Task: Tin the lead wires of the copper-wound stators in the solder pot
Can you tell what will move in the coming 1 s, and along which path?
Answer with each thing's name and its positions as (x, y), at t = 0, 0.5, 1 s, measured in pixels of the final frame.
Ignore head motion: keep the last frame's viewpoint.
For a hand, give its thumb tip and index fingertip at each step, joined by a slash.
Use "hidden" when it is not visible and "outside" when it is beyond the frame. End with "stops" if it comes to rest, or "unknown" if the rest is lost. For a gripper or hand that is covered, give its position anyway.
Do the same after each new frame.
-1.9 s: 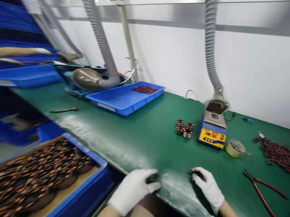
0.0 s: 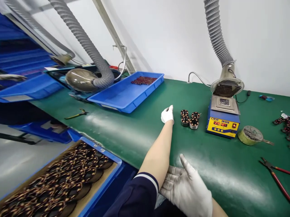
left hand: (171, 106)/(170, 109) (177, 107)/(176, 109) (180, 107)/(180, 109)
right hand: (180, 153)/(162, 164) (204, 146)/(186, 148) (232, 148)/(231, 148)

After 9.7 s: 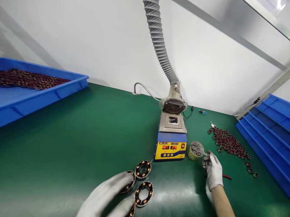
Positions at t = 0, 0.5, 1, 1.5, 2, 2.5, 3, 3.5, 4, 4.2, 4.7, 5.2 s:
copper-wound stator: (144, 194) (147, 178) (162, 184) (173, 190) (168, 201) (170, 199) (170, 200) (172, 198) (176, 197) (177, 200) (175, 194) (170, 198)
right hand: (209, 153)/(208, 151) (202, 171)/(208, 163) (187, 184)/(189, 173) (178, 191)/(179, 191) (175, 199)/(167, 187) (174, 194)/(167, 187) (177, 189)/(166, 191) (178, 186)/(166, 188) (178, 183)/(164, 193) (179, 185)/(164, 192) (165, 202)/(175, 187) (160, 205)/(169, 191)

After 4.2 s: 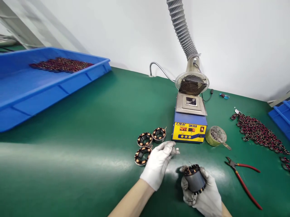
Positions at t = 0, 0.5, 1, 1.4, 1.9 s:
copper-wound stator: (195, 179) (193, 173) (188, 175) stops
left hand: (180, 148)/(178, 147) (187, 156)/(184, 146) (184, 160)/(181, 149) (184, 161)/(181, 158) (182, 153)/(179, 151)
right hand: (199, 167)/(183, 171) (183, 180)/(193, 168) (178, 180)/(187, 170) stops

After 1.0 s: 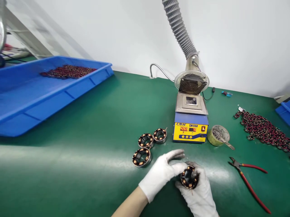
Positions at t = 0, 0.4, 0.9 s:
left hand: (185, 161)/(182, 150) (184, 162)/(182, 158) (182, 154)/(180, 151)

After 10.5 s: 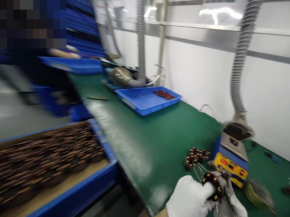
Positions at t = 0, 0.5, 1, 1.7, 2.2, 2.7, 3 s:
copper-wound stator: (213, 186) (15, 214) hidden hidden hidden hidden hidden
copper-wound stator: (190, 162) (190, 162) (190, 162) (226, 200) (223, 193) (227, 197) (226, 198)
left hand: (212, 205)/(209, 194) (26, 214)/(21, 216) (158, 162)/(158, 156) outside/(235, 190) (231, 185)/(228, 184) (225, 208)/(227, 185) (223, 213)/(231, 188)

